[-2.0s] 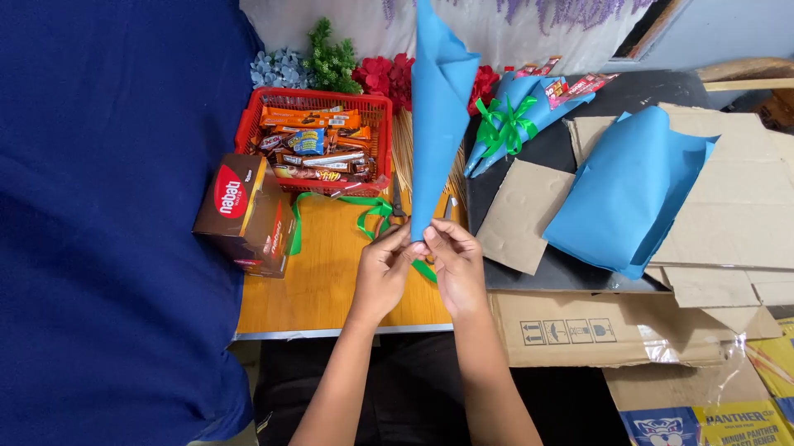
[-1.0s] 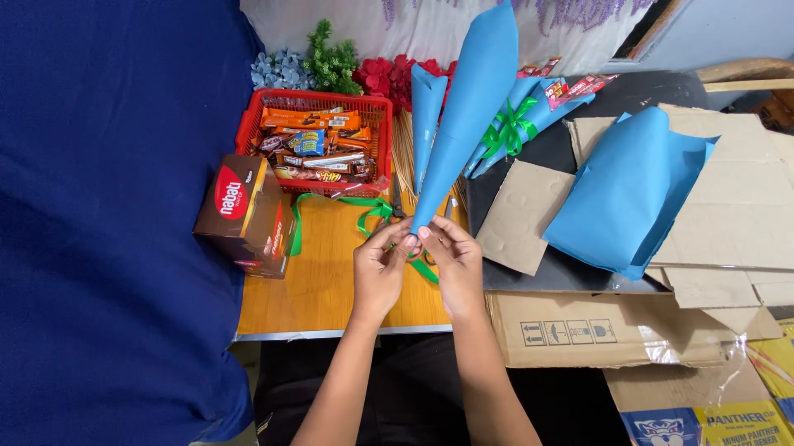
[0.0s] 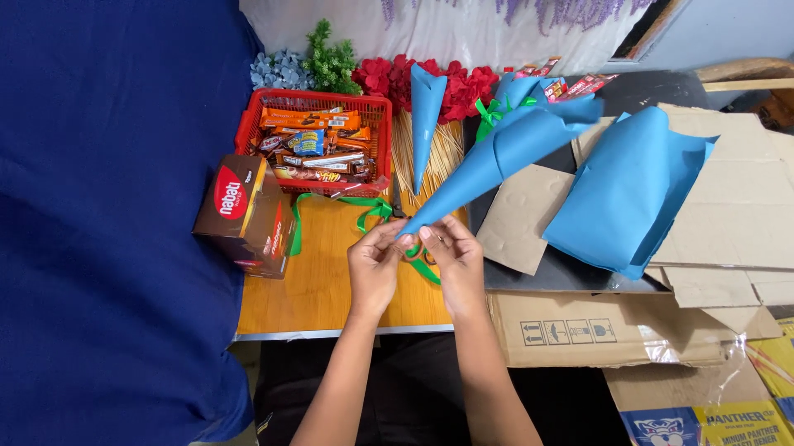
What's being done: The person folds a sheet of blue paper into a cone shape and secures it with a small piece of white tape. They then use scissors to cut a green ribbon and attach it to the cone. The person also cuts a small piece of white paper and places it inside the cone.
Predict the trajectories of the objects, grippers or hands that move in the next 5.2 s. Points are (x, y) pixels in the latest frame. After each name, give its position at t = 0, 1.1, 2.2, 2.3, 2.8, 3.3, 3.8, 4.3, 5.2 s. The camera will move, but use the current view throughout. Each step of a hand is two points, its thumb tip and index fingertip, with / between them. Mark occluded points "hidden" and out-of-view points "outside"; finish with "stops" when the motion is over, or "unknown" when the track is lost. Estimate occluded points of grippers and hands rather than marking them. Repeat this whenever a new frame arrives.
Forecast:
blue paper cone: (499, 159) (505, 176) (457, 180) (454, 182) (441, 181) (438, 178) (432, 174) (388, 162) (370, 161)
left hand: (411, 238)/(408, 220) (409, 237)/(416, 220) (416, 244)/(409, 207) (417, 243)/(410, 207) (418, 244)/(400, 208) (416, 246)/(402, 212) (411, 238)/(401, 208) (391, 230)/(376, 205) (382, 231)/(366, 206)
right hand: (423, 230)/(426, 211) (427, 231)/(444, 205) (485, 182)/(506, 137) (476, 189)/(485, 142) (450, 190)/(450, 153) (413, 208)/(465, 122) (418, 207)/(439, 147) (464, 207)/(464, 193) (459, 182)/(459, 177)

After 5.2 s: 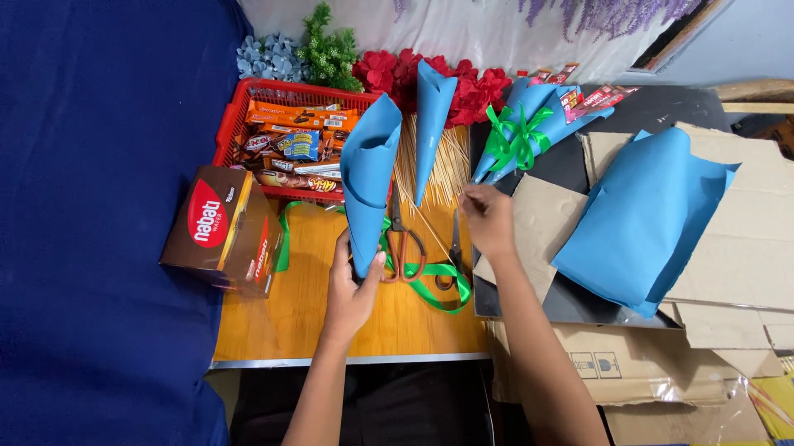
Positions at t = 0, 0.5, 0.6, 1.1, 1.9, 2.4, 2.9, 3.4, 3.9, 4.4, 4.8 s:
blue paper cone: (368, 177) (404, 189) (407, 190) (422, 208) (424, 219) (424, 215) (408, 201) (423, 207) (429, 244) (413, 214) (432, 200)
left hand: (378, 257)/(361, 227) (392, 264)/(381, 232) (393, 266)/(384, 235) (395, 275)/(390, 244) (400, 277)/(392, 240) (399, 276)/(390, 235) (389, 268)/(375, 233) (398, 273)/(385, 234) (396, 321)/(395, 283) (389, 285)/(382, 253) (398, 281)/(400, 241)
right hand: (463, 198)/(463, 193) (452, 219)/(443, 210) (454, 228)/(448, 216) (442, 237)/(443, 225) (445, 220)/(450, 188) (443, 218)/(445, 185) (465, 246)/(466, 238) (452, 246)/(464, 241) (451, 243)/(464, 247) (460, 235)/(459, 228) (399, 265)/(410, 237)

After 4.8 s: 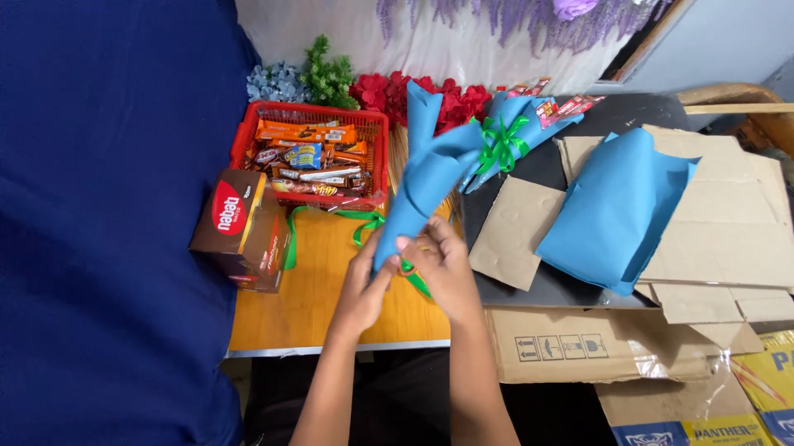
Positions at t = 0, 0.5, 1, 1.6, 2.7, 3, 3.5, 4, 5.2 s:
blue paper cone: (423, 188) (405, 206) (394, 206) (433, 190) (413, 187) (416, 184) (412, 185) (433, 176) (394, 205)
left hand: (396, 259)/(397, 226) (377, 255)/(361, 211) (390, 214)/(376, 193) (430, 194)/(444, 174) (410, 176)/(397, 170) (406, 182)/(411, 156) (403, 180)/(405, 154) (404, 190)/(377, 153) (383, 257)/(384, 231)
right hand: (396, 246)/(406, 224) (398, 257)/(403, 228) (412, 259)/(424, 211) (426, 249)/(439, 212) (416, 254)/(422, 226) (421, 252)/(426, 225) (418, 254)/(424, 227) (418, 243)/(422, 226) (436, 261)/(446, 259)

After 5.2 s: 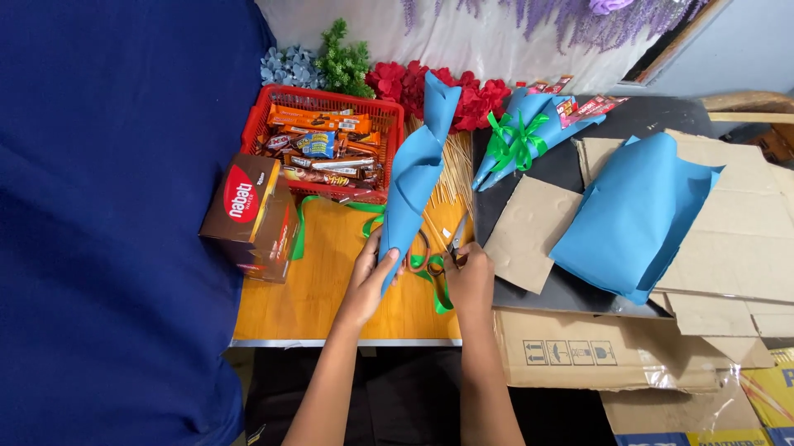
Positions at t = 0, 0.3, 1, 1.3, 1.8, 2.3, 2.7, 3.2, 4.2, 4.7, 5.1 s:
blue paper cone: (409, 198) (410, 198) (450, 231) (431, 211) (406, 192) (399, 187) (402, 186) (404, 188) (477, 141) (468, 134) (465, 135)
loose green ribbon: (371, 221) (371, 221) (371, 221) (371, 221) (371, 221) (371, 221) (371, 221) (371, 221) (371, 221) (387, 193) (388, 190)
small black and orange scissors: (452, 248) (450, 247) (445, 266) (445, 266) (447, 249) stops
left hand: (396, 252)/(397, 224) (397, 252)/(398, 224) (424, 281)/(428, 237) (411, 266)/(407, 226) (394, 257)/(385, 219) (388, 255)/(378, 219) (391, 254)/(383, 218) (396, 255)/(387, 221) (436, 256)/(408, 194) (451, 246)/(456, 241) (440, 243)/(444, 231)
right hand: (447, 258)/(457, 256) (438, 258)/(459, 255) (460, 240)/(497, 206) (476, 235)/(470, 236) (436, 261)/(454, 250) (443, 244)/(440, 236) (427, 221)/(425, 211) (444, 226)/(447, 205) (442, 198)/(451, 183) (445, 173)/(466, 167) (448, 173)/(483, 153)

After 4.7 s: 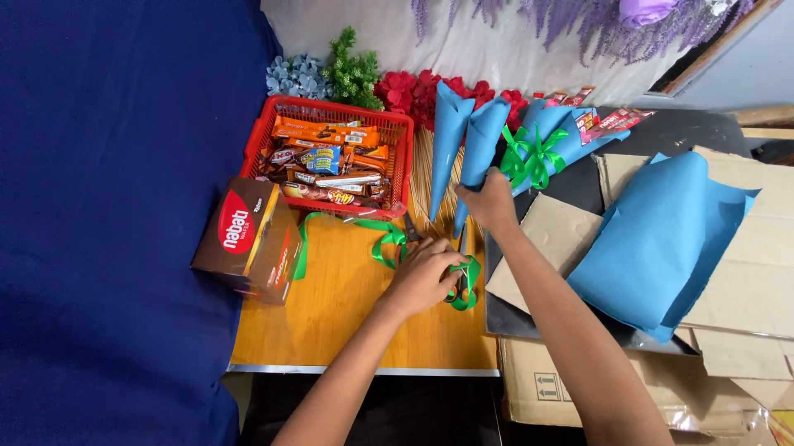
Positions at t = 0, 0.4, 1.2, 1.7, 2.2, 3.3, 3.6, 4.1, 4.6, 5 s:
loose green ribbon: (387, 239) (388, 239) (377, 269) (390, 264) (395, 266) (363, 242) (346, 244) (332, 245) stops
large brown-handled scissors: (411, 230) (411, 230) (408, 251) (417, 260) (427, 250) (436, 233) (413, 233) stops
left hand: (458, 274)/(464, 267) (446, 270)/(452, 257) (397, 275)/(405, 258) (395, 275)/(400, 257) (380, 277)/(390, 253) (380, 273)/(382, 290) (374, 277)/(369, 281) (372, 276)/(366, 267) (371, 270)/(367, 264) (368, 268)/(365, 261)
right hand: (454, 191)/(477, 184) (457, 193)/(495, 172) (415, 270)/(425, 243) (417, 276)/(428, 254) (439, 269)/(444, 254) (442, 253)/(450, 243) (410, 256)/(423, 249) (408, 246)/(421, 236) (414, 252)/(421, 239) (380, 297)/(370, 271)

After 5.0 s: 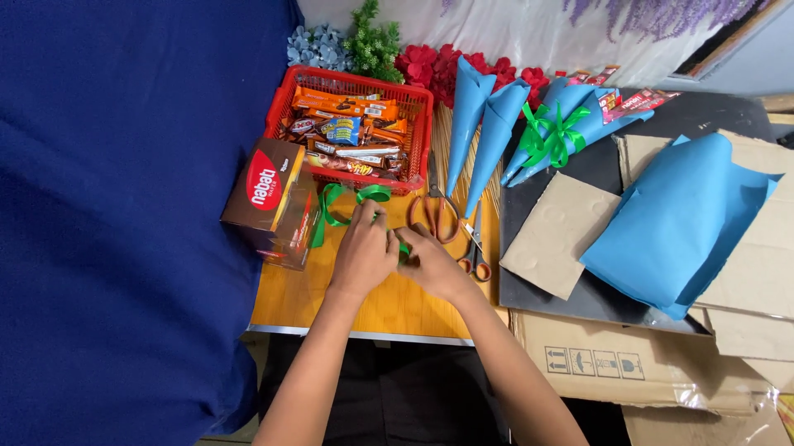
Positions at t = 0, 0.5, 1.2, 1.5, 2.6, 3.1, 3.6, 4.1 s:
loose green ribbon: (350, 204) (344, 205) (340, 213) stops
wooden skewer with white tape: (463, 222) (463, 222) (463, 222) (463, 222) (463, 222) (456, 208) (461, 204) (445, 181)
left hand: (388, 234)/(384, 228) (371, 249)/(367, 245) (380, 257)/(365, 241) (388, 239)/(386, 230) (416, 233)/(417, 217) (428, 238)/(433, 220) (432, 245)/(436, 226) (437, 268)/(450, 249)
right hand: (397, 265)/(389, 240) (378, 233)/(379, 211) (383, 223)/(379, 207) (403, 225)/(399, 209) (418, 220)/(431, 215) (466, 219)/(468, 214) (471, 225)/(474, 218) (451, 200)/(458, 191)

